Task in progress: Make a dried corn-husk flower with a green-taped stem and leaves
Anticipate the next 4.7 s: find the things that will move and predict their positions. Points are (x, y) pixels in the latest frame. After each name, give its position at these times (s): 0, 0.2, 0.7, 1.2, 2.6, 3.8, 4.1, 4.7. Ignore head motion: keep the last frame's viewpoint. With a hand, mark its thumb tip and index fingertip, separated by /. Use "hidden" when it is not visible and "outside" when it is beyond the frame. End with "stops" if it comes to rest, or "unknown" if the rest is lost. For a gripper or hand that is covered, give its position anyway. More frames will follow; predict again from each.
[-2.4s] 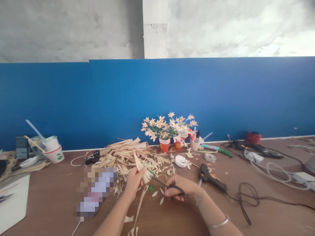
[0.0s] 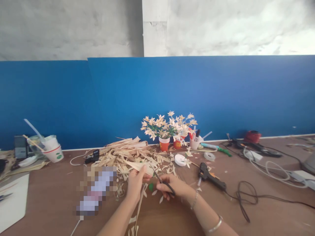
right hand: (157, 187)/(159, 189) (157, 187)/(159, 189) (157, 186)/(160, 188) (157, 187)/(163, 190) (161, 196)/(163, 197) (159, 196)/(161, 198) (159, 195)/(161, 196) (158, 191)/(162, 193)

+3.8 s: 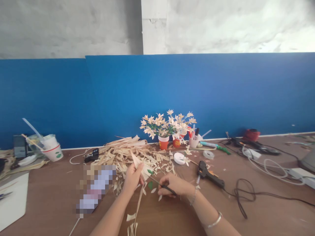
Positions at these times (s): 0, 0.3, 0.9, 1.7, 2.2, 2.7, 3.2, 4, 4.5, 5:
left hand: (144, 163)/(143, 167) (143, 163)/(142, 167) (143, 162)/(143, 165) (144, 163)/(143, 165) (146, 164)/(144, 166) (144, 164)/(143, 165) (146, 165)/(145, 168) (147, 166)/(147, 170) (149, 168)/(148, 172) (149, 168)/(148, 172)
right hand: (158, 194)/(160, 195) (158, 193)/(160, 194) (157, 189)/(161, 191) (158, 186)/(160, 189) (157, 187)/(161, 189) (163, 190)/(165, 192) (162, 191)/(164, 192) (162, 191)/(163, 193) (164, 193)/(165, 194) (165, 193)/(165, 193)

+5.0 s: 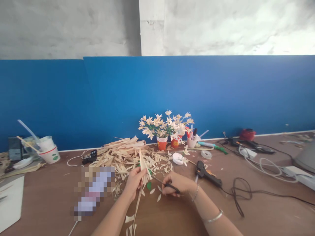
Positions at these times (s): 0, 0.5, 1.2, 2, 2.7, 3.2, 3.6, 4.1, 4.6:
black-handled scissors: (167, 185) (164, 175) (162, 171) (161, 176) (161, 176) (161, 176) (161, 176) (161, 176) hidden
pointed piece of dried corn husk: (144, 167) (137, 167) (141, 173) (137, 168) (135, 163) (143, 166) (150, 167) (139, 172) (135, 159)
left hand: (148, 169)/(147, 173) (143, 167)/(141, 170) (148, 172)/(145, 173) (145, 167)/(143, 169) (142, 167)/(140, 168) unknown
right hand: (163, 193)/(164, 194) (159, 178)/(163, 173) (164, 177)/(163, 167) (157, 172)/(159, 175) (159, 179)/(155, 183) (162, 171)/(160, 176) (163, 175)/(160, 176) (163, 173)/(158, 174) (157, 174)/(153, 174)

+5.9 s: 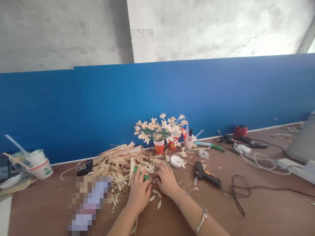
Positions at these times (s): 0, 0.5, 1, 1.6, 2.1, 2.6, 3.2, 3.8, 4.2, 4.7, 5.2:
left hand: (148, 184)/(153, 182) (146, 184)/(151, 183) (145, 183)/(148, 183) (147, 179)/(151, 178) (149, 179)/(152, 181) (151, 179)/(153, 181) (153, 181)/(154, 184) (152, 181)/(153, 185) (153, 181)/(154, 185) (151, 180)/(151, 183) (147, 177)/(147, 180)
right hand: (158, 178)/(155, 178) (157, 178)/(154, 177) (158, 174)/(155, 173) (157, 173)/(154, 173) (154, 174)/(153, 179) (154, 175)/(153, 174) (155, 175)/(158, 180) (153, 177)/(153, 182) (154, 174)/(160, 181) (174, 159)/(173, 160) (209, 178)/(204, 170)

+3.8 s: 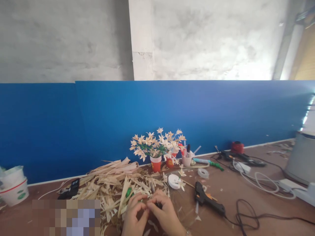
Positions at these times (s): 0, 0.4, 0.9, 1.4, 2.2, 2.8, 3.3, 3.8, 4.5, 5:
black hot glue gun: (205, 199) (205, 199) (205, 199) (201, 193) (192, 176) (162, 194) (162, 194) (158, 204) (157, 206) (156, 206)
thin flower stem piece: hidden hidden hidden hidden (137, 200) (148, 207) (148, 205) (140, 200) stops
left hand: (148, 208)/(148, 213) (149, 208)/(149, 214) (146, 206)/(146, 210) (141, 202)/(141, 206) (141, 199)/(142, 202) (152, 210)/(149, 214) (150, 208)/(147, 212) (141, 200)/(140, 205) stops
right hand: (148, 202)/(149, 210) (150, 199)/(156, 208) (172, 179)/(171, 180) (212, 203)/(205, 193) (184, 177)/(185, 176) (151, 201)/(154, 200) (155, 198)/(157, 197) (155, 206)/(159, 210) (156, 209)/(158, 213) (157, 210)/(158, 213)

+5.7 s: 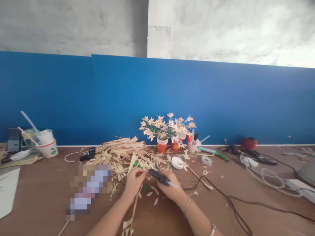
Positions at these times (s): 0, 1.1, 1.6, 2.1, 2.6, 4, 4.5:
black hot glue gun: (159, 177) (160, 177) (161, 177) (203, 181) (207, 184) stops
thin flower stem piece: (145, 170) (145, 171) (144, 170) (145, 170) (144, 170) (151, 175) (151, 175)
left hand: (147, 171)/(146, 175) (146, 171)/(146, 174) (146, 171)/(145, 174) (146, 171)/(146, 174) (146, 171)/(145, 174) (152, 176)/(151, 179) (151, 177)/(151, 180)
right hand: (160, 181)/(160, 183) (160, 181)/(160, 182) (165, 185)/(165, 179) (211, 193)/(207, 184) (166, 185)/(163, 190) (153, 176)/(155, 181) (155, 178)/(154, 180)

